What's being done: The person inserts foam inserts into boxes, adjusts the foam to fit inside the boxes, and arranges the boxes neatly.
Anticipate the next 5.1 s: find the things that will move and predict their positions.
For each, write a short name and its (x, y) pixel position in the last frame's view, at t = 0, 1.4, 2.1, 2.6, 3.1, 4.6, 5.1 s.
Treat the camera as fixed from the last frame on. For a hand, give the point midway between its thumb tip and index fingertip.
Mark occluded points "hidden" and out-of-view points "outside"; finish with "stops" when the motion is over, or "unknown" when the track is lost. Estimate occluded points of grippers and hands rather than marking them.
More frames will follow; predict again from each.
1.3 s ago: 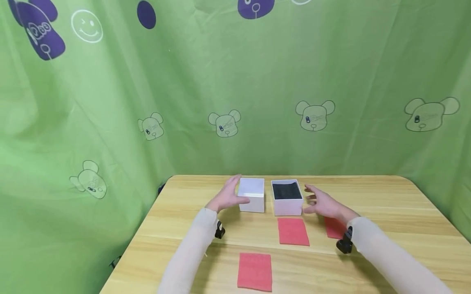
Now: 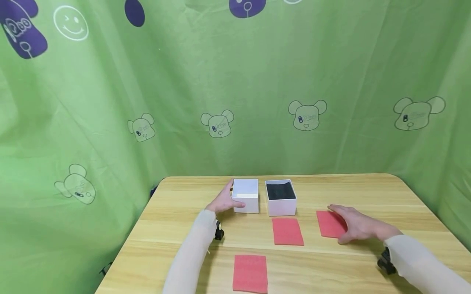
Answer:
red foam sheet: (332, 224) (332, 223) (324, 211) (316, 206) (299, 201) (252, 194) (247, 193)
right hand: (342, 222) (342, 221) (333, 209) (325, 204) (308, 199) (265, 192) (259, 191)

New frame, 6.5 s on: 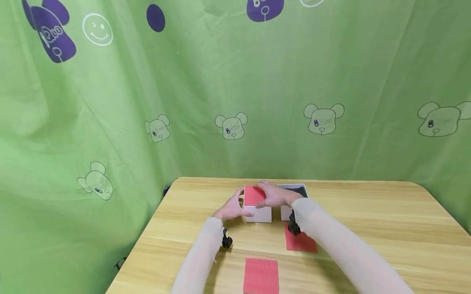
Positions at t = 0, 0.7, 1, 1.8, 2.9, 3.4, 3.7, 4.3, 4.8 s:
right hand: (265, 195) (263, 195) (264, 195) (277, 197) stops

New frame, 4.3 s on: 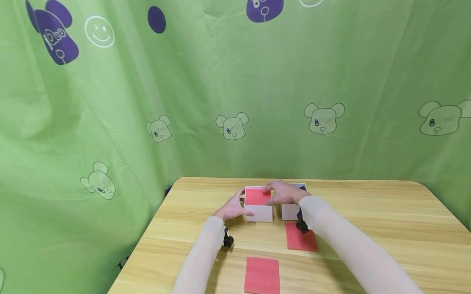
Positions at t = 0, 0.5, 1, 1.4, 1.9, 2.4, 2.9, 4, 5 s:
red foam sheet: (300, 238) (300, 238) (300, 238) (300, 238) (300, 238) (301, 236) (299, 237) (298, 238) (285, 215)
right hand: (275, 198) (277, 195) (298, 204) (313, 226) (316, 239) (312, 237) (311, 235) (308, 235) (296, 213)

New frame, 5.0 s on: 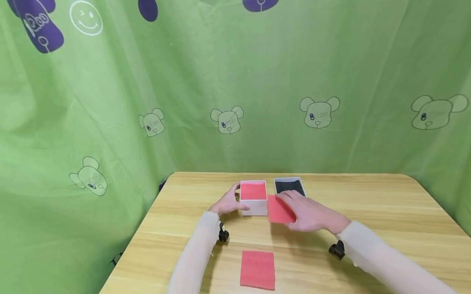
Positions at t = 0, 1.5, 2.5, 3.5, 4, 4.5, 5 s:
red foam sheet: (281, 209) (254, 189) stops
right hand: (291, 207) (265, 188) (257, 189) (266, 190) (269, 191) (272, 194) (265, 191)

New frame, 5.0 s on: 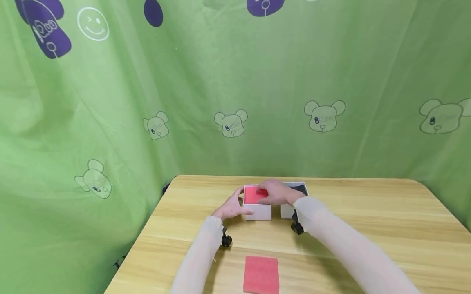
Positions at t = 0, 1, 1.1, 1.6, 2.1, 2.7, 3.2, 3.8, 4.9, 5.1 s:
red foam sheet: (261, 275) (261, 275) (261, 275) (261, 275) (261, 275) (260, 274) (261, 271) (268, 251) (261, 199) (259, 196)
right hand: (268, 195) (268, 195) (270, 196) (274, 230) (275, 265) (271, 271) (274, 267) (282, 247) (274, 199) (273, 194)

